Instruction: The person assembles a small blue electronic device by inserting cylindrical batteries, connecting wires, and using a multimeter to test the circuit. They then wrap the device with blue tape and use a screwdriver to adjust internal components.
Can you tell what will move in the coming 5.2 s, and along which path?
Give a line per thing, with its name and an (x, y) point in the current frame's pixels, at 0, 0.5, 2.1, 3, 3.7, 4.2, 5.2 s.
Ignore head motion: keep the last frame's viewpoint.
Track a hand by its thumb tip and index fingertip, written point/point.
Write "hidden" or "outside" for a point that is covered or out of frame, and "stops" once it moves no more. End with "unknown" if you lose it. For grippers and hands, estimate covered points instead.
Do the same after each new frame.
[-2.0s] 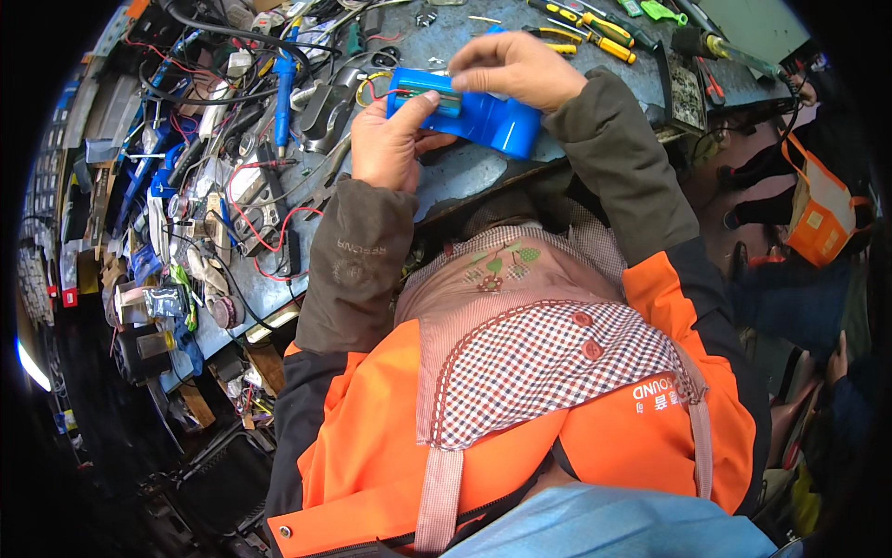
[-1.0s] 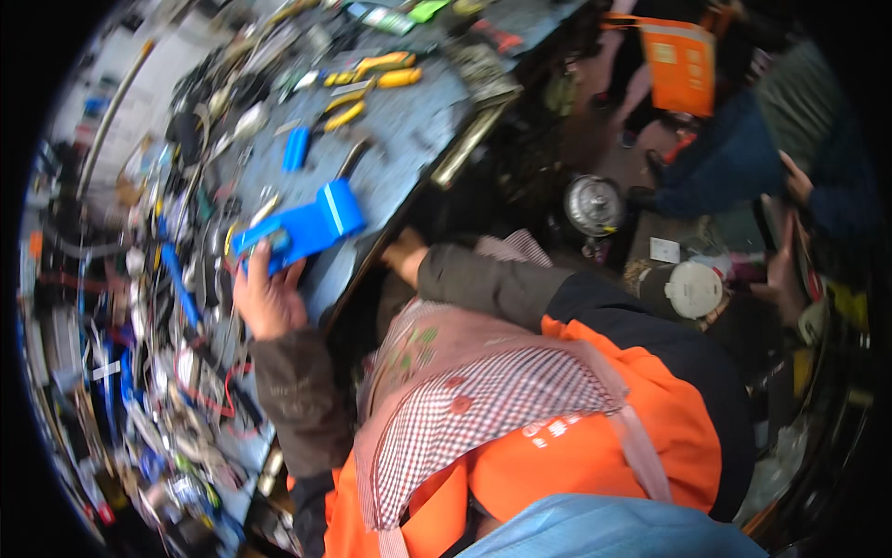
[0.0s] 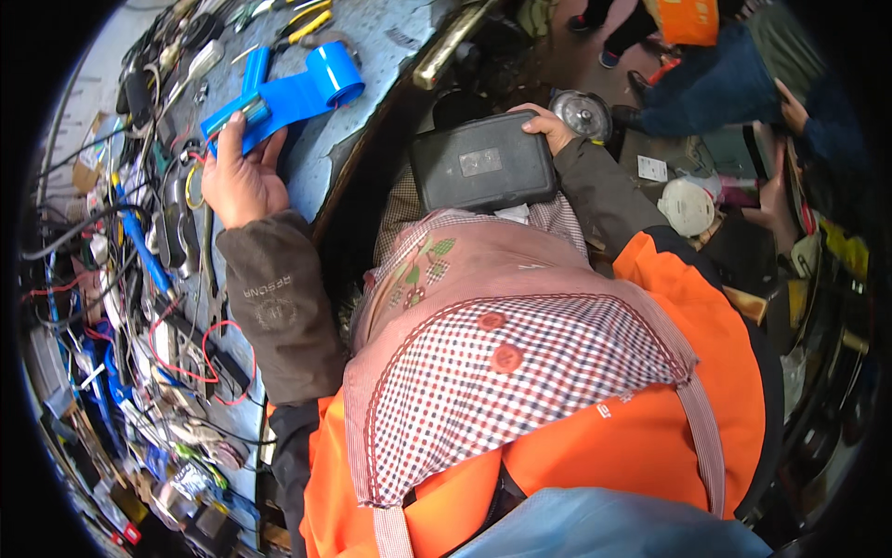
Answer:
blue heat-shrink wrap roll: (300, 95) (298, 103) hidden hidden (306, 96) (302, 99) (285, 167)
teal battery pack with wires: (240, 119) (236, 123) hidden hidden (249, 113) (247, 123) (256, 194)
black plastic tool case: (482, 163) (424, 189) (423, 199) (419, 198) (425, 179) (428, 190) (377, 207)
right hand: (527, 128)/(508, 115) (434, 139)/(420, 125) (460, 197)/(438, 193) (447, 161)/(427, 155) (458, 164)/(472, 113) (462, 152)/(458, 125) (394, 158)/(389, 160)

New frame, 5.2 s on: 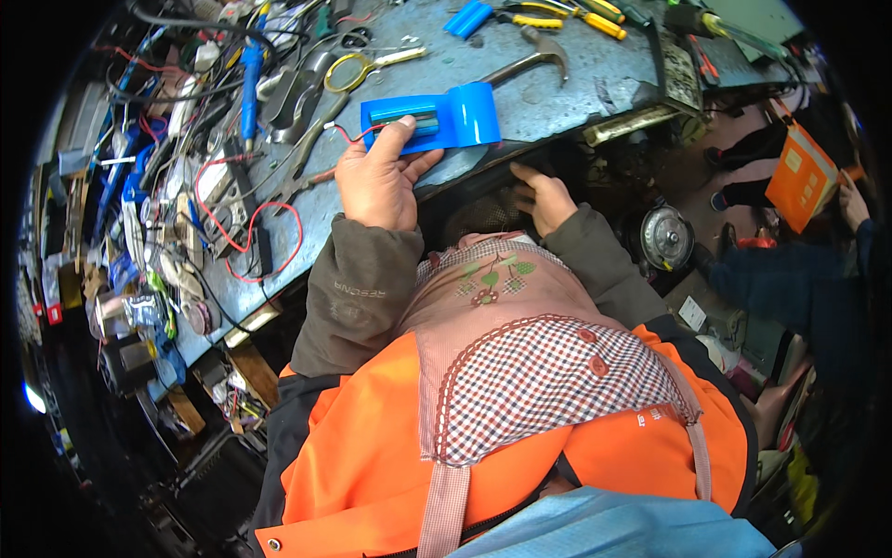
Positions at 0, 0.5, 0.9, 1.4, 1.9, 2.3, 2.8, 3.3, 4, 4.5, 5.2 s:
blue heat-shrink wrap roll: (446, 120) (434, 143) (421, 141) (414, 145) (447, 129) (469, 119) (487, 107) (485, 104) (474, 113) (483, 114) (461, 113)
teal battery pack with wires: (404, 121) (397, 148) (394, 149) (398, 154) (431, 145) (441, 140) hidden hidden hidden (440, 130) (434, 143)
orange and black utility knife: (705, 64) (705, 64) (705, 64) (705, 64) (705, 64) (705, 64) (705, 64) (705, 64) (707, 59) (615, 181) (508, 128)
claw hammer with black handle: (491, 80) (468, 87) (452, 64) stops
left hand: (405, 119)/(404, 115) (400, 144)/(393, 145) (399, 146)/(384, 148) (406, 185)/(393, 150) (419, 177)/(400, 127) (434, 162)/(438, 144) (440, 157)/(457, 136) (433, 143)/(472, 119) (436, 138)/(461, 101) (438, 140)/(472, 85) (441, 144)/(445, 80)
right hand: (520, 172)/(513, 169) (488, 88)/(473, 66) (421, 163)/(407, 129) (430, 153)/(407, 130) (465, 137)/(440, 115) (468, 134)/(455, 99) (508, 119)/(507, 89) (522, 135)/(532, 101) (704, 65)/(713, 74) (627, 206)/(619, 185) (521, 148)/(498, 127)

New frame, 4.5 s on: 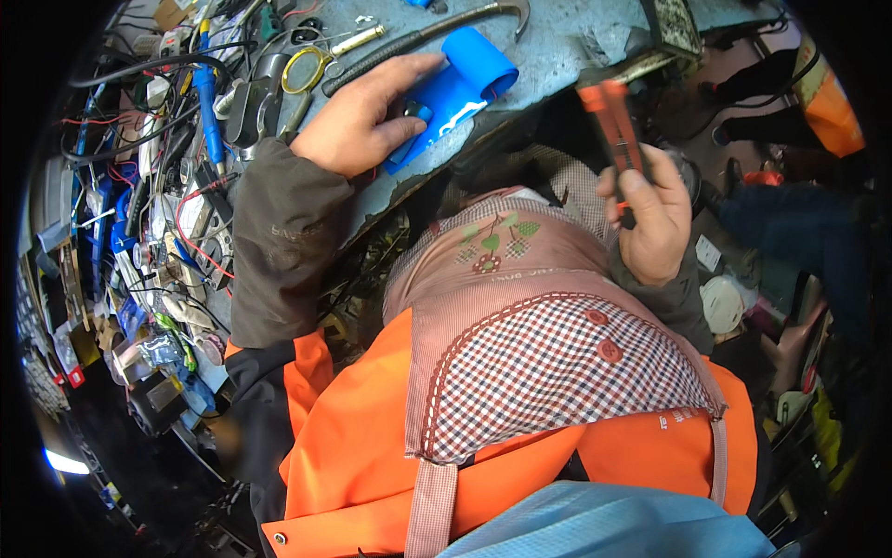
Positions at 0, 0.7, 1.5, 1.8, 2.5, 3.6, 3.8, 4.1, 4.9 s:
blue heat-shrink wrap roll: (460, 86) (435, 91) (462, 87) stops
teal battery pack with wires: (415, 112) (413, 127) (411, 132) stops
orange and black utility knife: (619, 142) (492, 102) (524, 153) (496, 141) (470, 132) (466, 136) (469, 138) (466, 138) (463, 131)
left hand: (416, 122)/(442, 56) (420, 127)/(411, 56) (420, 124)/(452, 63) (421, 124)/(454, 62) (426, 124)/(457, 65) (425, 125)/(460, 73) stops
right hand: (635, 168)/(623, 144) (510, 122)/(480, 101) (555, 187)/(542, 135) (525, 180)/(501, 127) (503, 173)/(471, 121) (500, 181)/(469, 131) (504, 185)/(473, 134) (499, 187)/(470, 130) (502, 180)/(463, 128)

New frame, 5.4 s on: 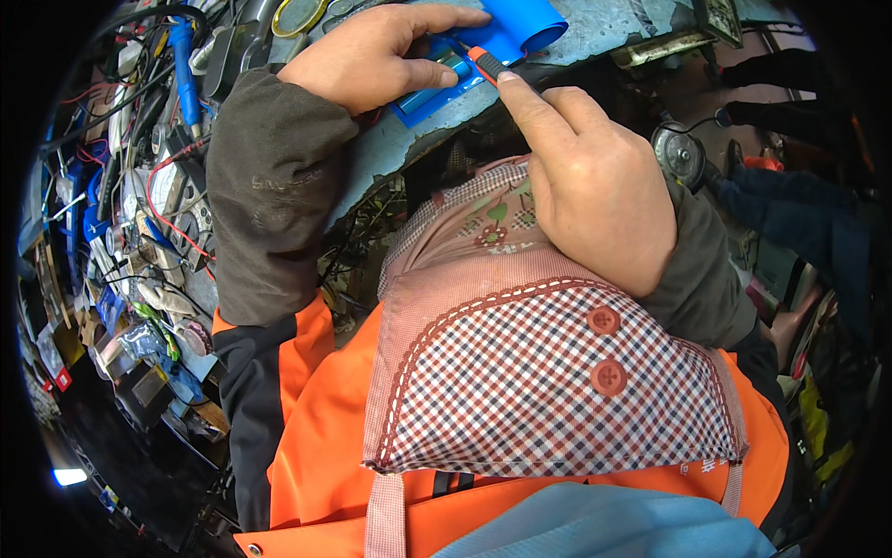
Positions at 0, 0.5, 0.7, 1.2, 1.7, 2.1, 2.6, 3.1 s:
blue heat-shrink wrap roll: (499, 39) (500, 38) (499, 39) (498, 40) (502, 41) (496, 39) (477, 45) (470, 35)
orange and black utility knife: (507, 85) (515, 94) (521, 100) (541, 115) (563, 137) (699, 93) (665, 7) (665, 7)
left hand: (454, 73)/(490, 22) (451, 77)/(486, 21) (447, 77)/(485, 22) (449, 79)/(485, 23) (452, 78)/(488, 22) (448, 75)/(488, 19) (445, 76)/(453, 38) (439, 75)/(423, 12)
right hand: (548, 147)/(511, 86) (560, 160)/(519, 96) (567, 170)/(524, 103) (580, 188)/(542, 123) (589, 214)/(555, 144) (696, 130)/(698, 67) (547, 36)/outside (504, 43)/(474, 11)

